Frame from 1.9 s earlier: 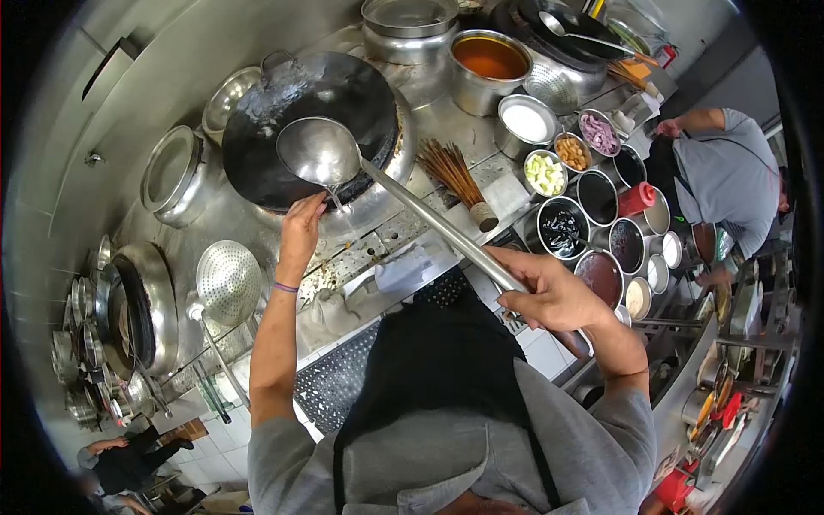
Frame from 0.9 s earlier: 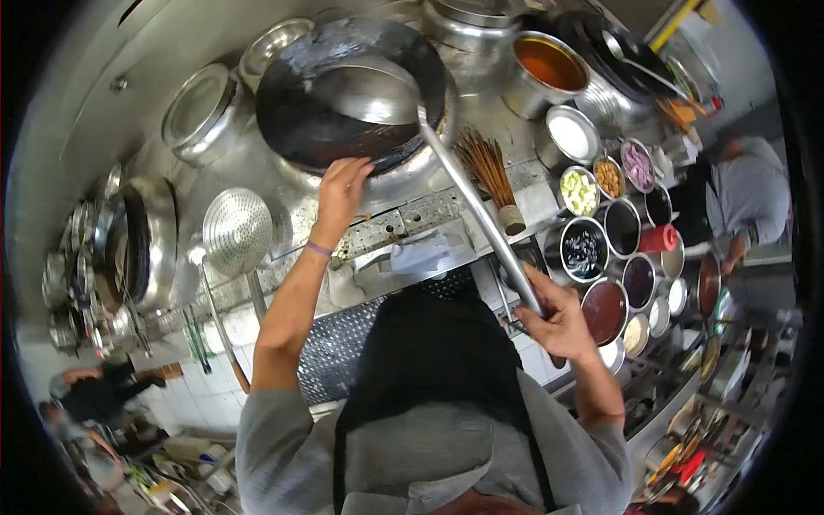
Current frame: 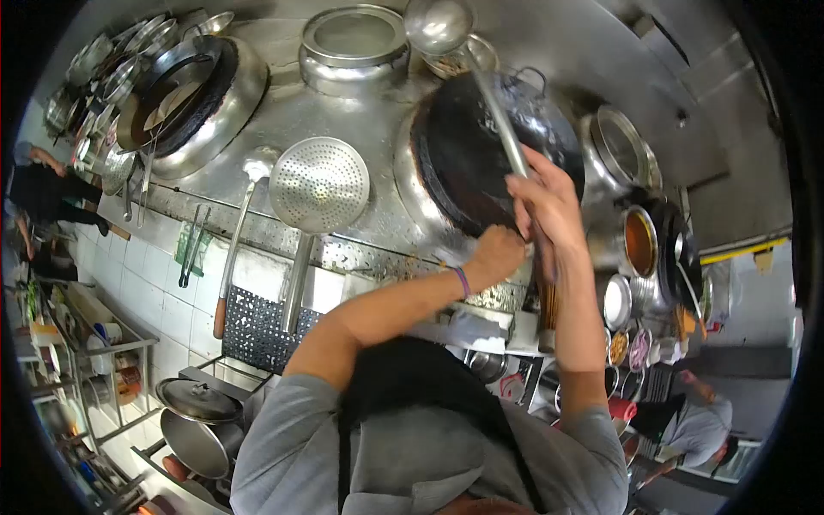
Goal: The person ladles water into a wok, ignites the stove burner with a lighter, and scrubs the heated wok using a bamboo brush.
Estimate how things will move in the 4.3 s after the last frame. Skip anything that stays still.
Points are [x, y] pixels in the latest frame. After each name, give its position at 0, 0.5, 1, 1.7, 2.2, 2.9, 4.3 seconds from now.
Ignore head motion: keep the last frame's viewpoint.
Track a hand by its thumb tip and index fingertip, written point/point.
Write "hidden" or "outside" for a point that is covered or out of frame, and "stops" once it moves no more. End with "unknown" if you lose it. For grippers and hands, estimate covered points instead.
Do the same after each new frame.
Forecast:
long steel ladle with wooden grip: [487, 93] [390, 52] [521, 122] [600, 299] [602, 326] [573, 314] [595, 292]
black wok with loop handles: [500, 154] [475, 150] [499, 154] [521, 173] [521, 173] [521, 173] [562, 141]
left hand: [519, 253]/[511, 249] [514, 245]/[512, 241] [518, 259]/[512, 255] [520, 251]/[525, 244] [523, 249]/[507, 252] [497, 246]/[505, 239] [595, 194]/[575, 181]
right hand: [512, 182]/[512, 149] [391, 62]/[393, 63] [573, 175]/[558, 168] [616, 393]/[608, 358] [605, 412]/[604, 378] [575, 420]/[586, 383] [571, 349]/[581, 334]

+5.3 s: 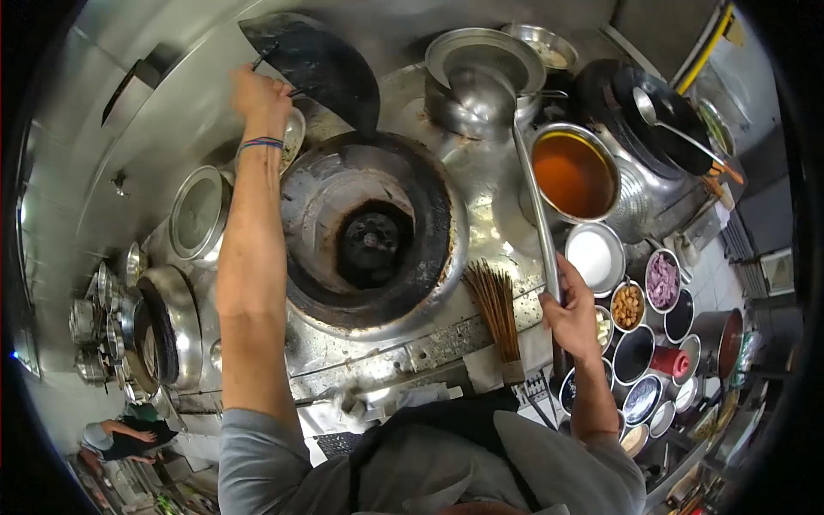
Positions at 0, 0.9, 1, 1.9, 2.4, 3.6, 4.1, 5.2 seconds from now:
long steel ladle with wooden grip: [532, 193] [514, 257] stops
black wok with loop handles: [322, 67] [342, 77] [339, 76] stops
bamboo wok brush: [497, 319] [493, 310] [502, 317] [455, 38] outside [481, 82] [346, 13] [487, 73]
left hand: [249, 65]/[257, 62] [282, 80]/[293, 85] [282, 79]/[290, 87] [291, 63]/[308, 73] [294, 68]/[316, 80] [281, 63]/[298, 68] [291, 52]/[310, 58] [285, 57]/[298, 64]
right hand: [543, 297]/[552, 259] [490, 372]/[515, 332] [510, 369]/[528, 332] [480, 52]/[481, 24] [369, 9]/outside [500, 89]/[500, 80] [378, 30]/[382, 7] [499, 83]/[505, 72]

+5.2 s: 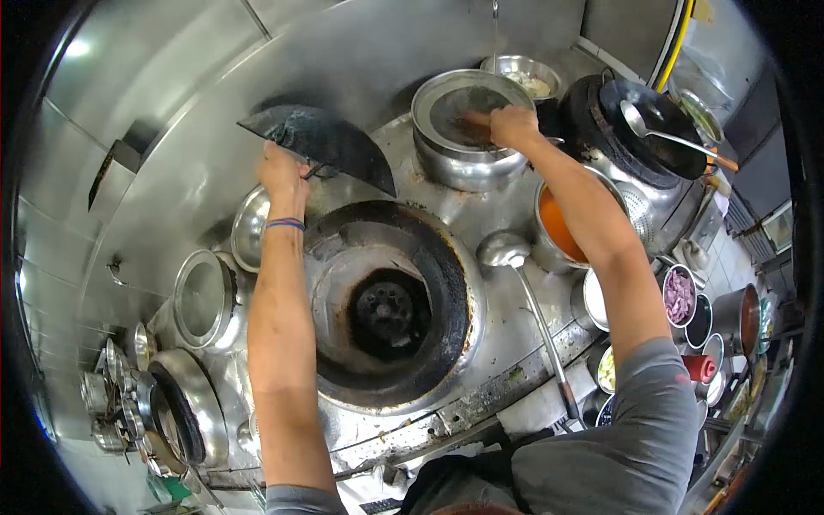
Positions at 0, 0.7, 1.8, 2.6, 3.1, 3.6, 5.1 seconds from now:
black wok with loop handles: [326, 142] [325, 147] [316, 148] [313, 149] [321, 149] [326, 142] [302, 376]
bamboo wok brush: [479, 124] [379, 94] [392, 111] [470, 125] [355, 91] [419, 136] [528, 379]
left hand: [267, 140]/[282, 146] [261, 143]/[281, 148] [262, 155]/[283, 156] [265, 155]/[289, 159] [262, 151]/[285, 154] [269, 146]/[289, 152] [375, 405]/[347, 408]
right hand: [495, 135]/[497, 120] [389, 112]/[387, 90] [424, 139]/[419, 105] [497, 130]/[495, 113] [368, 112]/[366, 85] [443, 191]/[453, 151] [539, 414]/[554, 389]

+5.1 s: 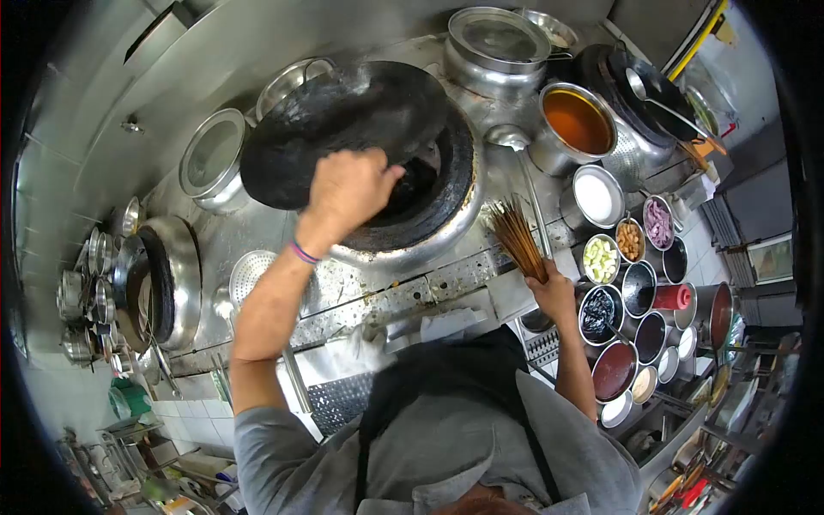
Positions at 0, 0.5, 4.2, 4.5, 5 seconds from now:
black wok with loop handles: [344, 129] [365, 172] hidden [387, 185] [399, 207]
yellow long-neck lighter: hidden hidden hidden outside [588, 504]
left hand: [400, 171]/[372, 174] [423, 249]/[407, 255] unknown
right hand: [529, 280]/[544, 260] [530, 314]/[543, 297] unknown

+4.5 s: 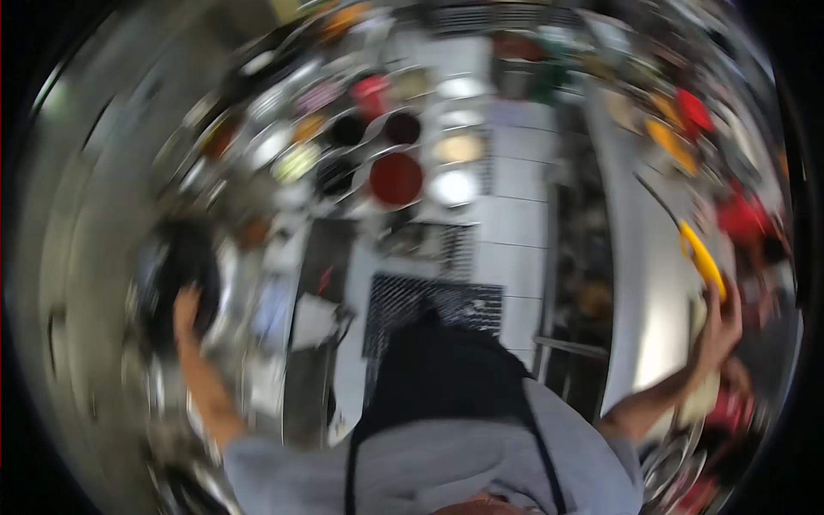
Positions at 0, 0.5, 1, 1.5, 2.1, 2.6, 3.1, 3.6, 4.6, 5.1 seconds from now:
black wok with loop handles: [178, 283] [169, 281] [173, 283] [171, 284] [171, 284] [163, 290] [157, 324] [131, 345] stops
yellow long-neck lighter: [695, 251] [570, 249] [558, 248] [515, 271] [509, 283] [419, 253] [281, 244] [233, 255] [184, 262] [198, 278]
left hand: [200, 296]/[197, 285] [192, 286]/[202, 292] [172, 297]/[177, 295] [300, 332]/[305, 333] [299, 304]/[302, 311] [201, 284]/[198, 291] [195, 344]/[194, 355] [152, 337]/[155, 344] [296, 393]/[307, 403] [371, 387]/[377, 387]
right hand: [716, 284]/[722, 272] [602, 259]/[603, 248] [586, 257]/[588, 247] [540, 274]/[541, 263] [540, 294]/[537, 286] [411, 292]/[407, 250] [290, 280]/[283, 249] [246, 284]/[242, 264] [186, 261]/[190, 257] [199, 279]/[200, 271]

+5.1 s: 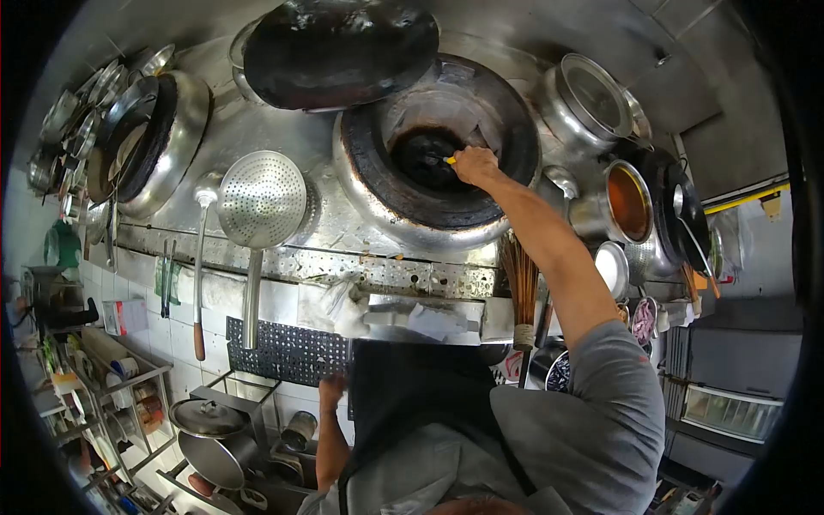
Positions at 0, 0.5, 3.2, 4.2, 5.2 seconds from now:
black wok with loop handles: [340, 54] [340, 54] hidden [436, 143] [453, 169]
left hand: [341, 377]/[341, 381] [328, 396]/[329, 398] unknown

